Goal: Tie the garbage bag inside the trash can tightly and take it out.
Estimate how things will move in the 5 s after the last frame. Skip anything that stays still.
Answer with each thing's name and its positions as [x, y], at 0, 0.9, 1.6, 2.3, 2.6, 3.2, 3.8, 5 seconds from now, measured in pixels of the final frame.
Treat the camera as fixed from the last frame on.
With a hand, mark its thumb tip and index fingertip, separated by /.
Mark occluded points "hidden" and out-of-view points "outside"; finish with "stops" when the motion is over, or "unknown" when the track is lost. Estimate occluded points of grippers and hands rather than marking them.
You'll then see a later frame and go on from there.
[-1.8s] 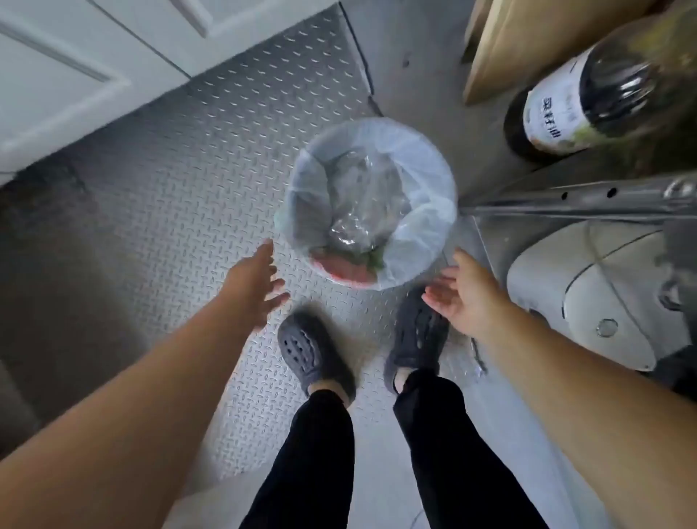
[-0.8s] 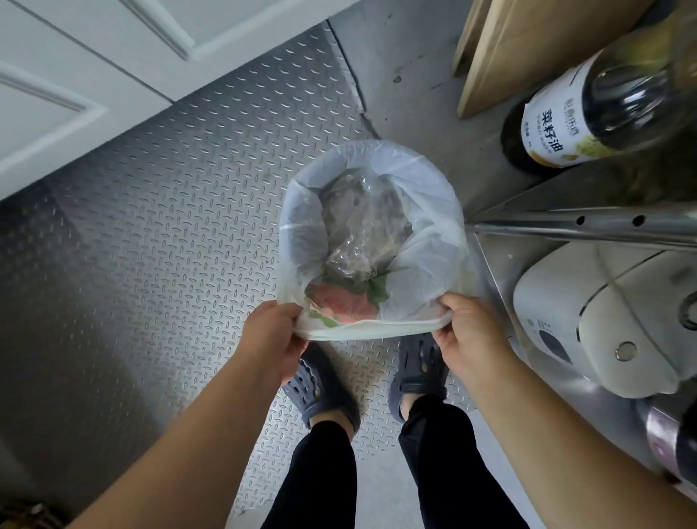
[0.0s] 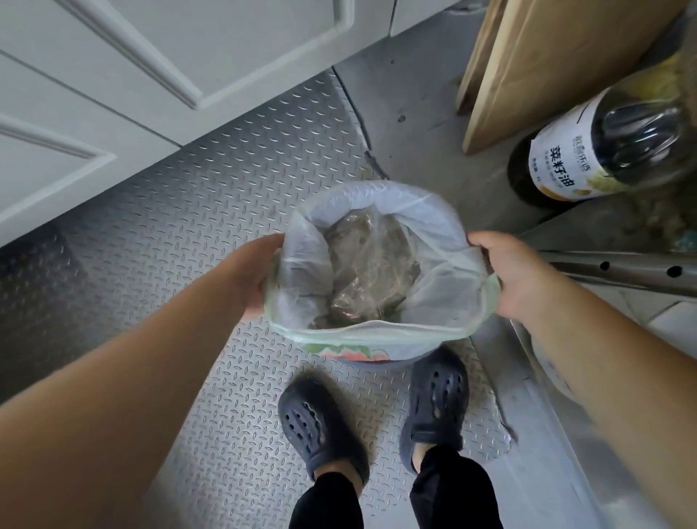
white plastic garbage bag with red and green print: [379, 273] [372, 241] [378, 267] [378, 266] [358, 261] [360, 263] [357, 274] [372, 294]
left hand: [298, 243]/[310, 261] [236, 174]/[238, 188] [269, 318]/[272, 290] [327, 282]/[306, 214] [298, 198]/[302, 208] [241, 216]/[247, 216] [315, 199]/[324, 220] [343, 174]/[353, 190]
right hand: [457, 243]/[441, 252] [506, 204]/[530, 214] [469, 349]/[485, 321] unknown

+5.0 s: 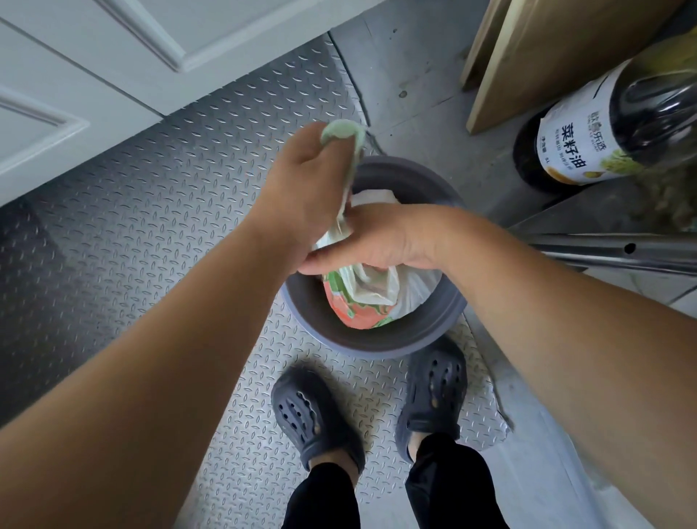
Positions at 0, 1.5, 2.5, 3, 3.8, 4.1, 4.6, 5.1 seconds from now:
white plastic garbage bag with red and green print: [372, 278] [384, 266] [378, 263] [374, 271] [370, 260] [366, 259] [371, 247] [376, 247]
left hand: [344, 140]/[355, 160] [364, 239]/[363, 224] [388, 255]/[370, 240] [355, 241]/[347, 243] [352, 232]/[364, 220] [366, 199]/[372, 218] [329, 200]/[323, 206] [266, 212]/[268, 213]
right hand: [305, 282]/[304, 270] [357, 194]/[348, 218] [374, 212]/[383, 217] [384, 224]/[390, 212] [400, 227]/[406, 215] [378, 237]/[393, 219] [422, 229]/[420, 223] [472, 253]/[483, 280]

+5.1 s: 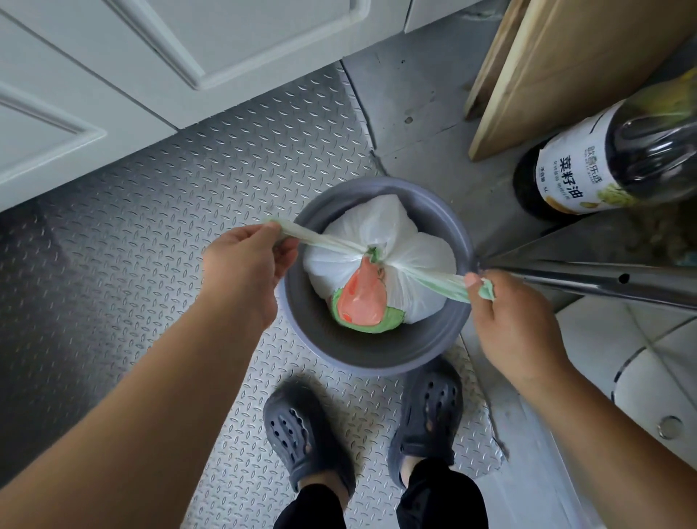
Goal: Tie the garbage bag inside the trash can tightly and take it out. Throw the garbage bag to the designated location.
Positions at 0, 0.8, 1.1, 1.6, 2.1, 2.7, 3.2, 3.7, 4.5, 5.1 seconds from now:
white plastic garbage bag with red and green print: [378, 265] [350, 270] [348, 278] hidden hidden hidden hidden hidden hidden hidden
left hand: [273, 226]/[275, 227] [303, 233]/[292, 219] [218, 452]/[220, 446] unknown
right hand: [471, 275]/[481, 303] [356, 245]/[367, 263] [368, 247]/[385, 277] unknown

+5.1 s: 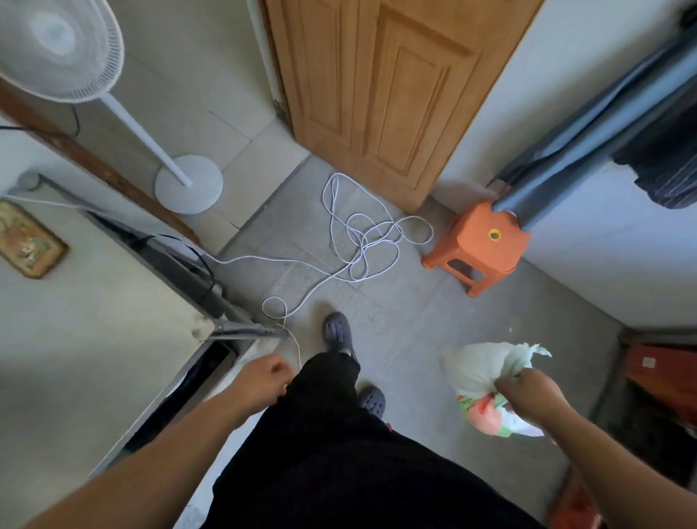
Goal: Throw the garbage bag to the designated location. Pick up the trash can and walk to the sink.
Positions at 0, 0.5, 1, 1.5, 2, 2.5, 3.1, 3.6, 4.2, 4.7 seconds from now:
white plastic garbage bag with red and green print: [488, 384] [414, 242] [304, 172] [248, 189] [231, 235] [242, 250] [226, 248] [230, 239] stops
right hand: [503, 390]/[507, 407] [405, 204]/[420, 210] [283, 133]/[295, 134] [216, 151]/[223, 150] [217, 213]/[221, 215] [219, 239]/[220, 239] [220, 231]/[218, 229] [266, 173]/[263, 163] [274, 245]/[277, 235] [269, 353]/[270, 346]

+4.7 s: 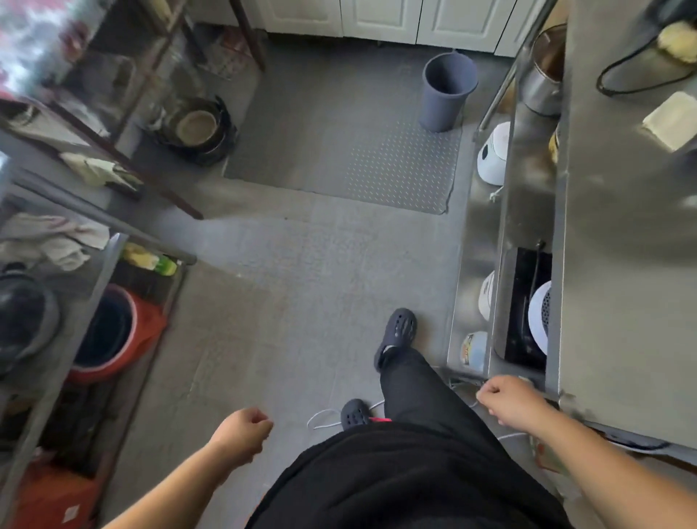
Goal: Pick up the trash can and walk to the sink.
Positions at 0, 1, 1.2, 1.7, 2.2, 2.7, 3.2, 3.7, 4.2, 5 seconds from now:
purple-gray plastic trash can: [446, 89] [446, 89] [446, 89] [446, 89] [446, 89] [449, 89] [447, 63] [460, 27] [381, 8] [211, 121]
left hand: [264, 428]/[265, 437] [304, 140]/[303, 141] [326, 70]/[323, 76] [389, 1]/[390, 3] [397, 47]/[396, 49] [382, 95]/[385, 95] [385, 73]/[387, 71] [380, 20]/[382, 26] [355, 74]/[363, 75] [313, 210]/[319, 204]
right hand: [483, 400]/[489, 410] [478, 127]/[477, 126] [482, 120]/[486, 112] [504, 54]/[506, 49] [472, 49]/[470, 51] [452, 98]/[451, 100] [459, 58]/[462, 60] outside/[485, 1] outside [197, 74]/[210, 70]

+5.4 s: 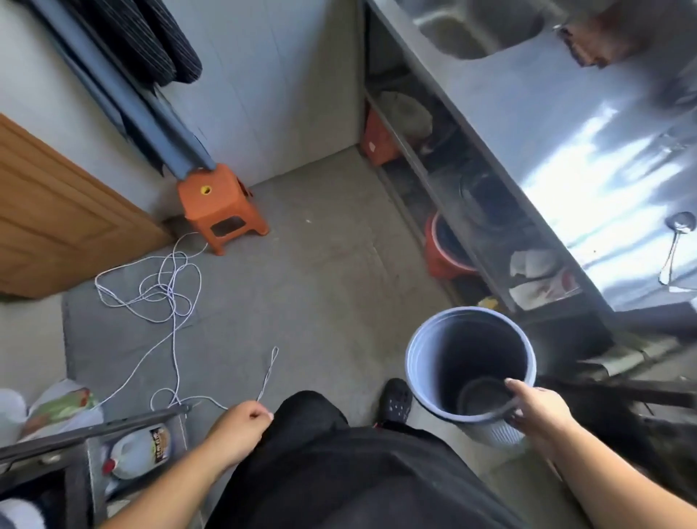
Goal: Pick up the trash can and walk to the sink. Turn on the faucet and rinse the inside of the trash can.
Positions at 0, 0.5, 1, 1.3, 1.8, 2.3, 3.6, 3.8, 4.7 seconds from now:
purple-gray plastic trash can: [470, 371] [405, 249] [399, 205] [384, 164] [352, 75] outside outside [460, 1] [454, 10]
left hand: [266, 421]/[269, 429] [217, 333]/[208, 338] [226, 163]/[228, 167] [237, 141]/[238, 139] [273, 74]/[271, 75] [288, 38]/[283, 36] [339, 27]/[335, 19] [339, 18]/[336, 8] outside
right hand: [503, 384]/[508, 398] [428, 250]/[430, 258] [409, 199]/[413, 206] [402, 150]/[402, 161] [383, 49]/[379, 65] outside outside outside/[467, 0] outside/[468, 5]

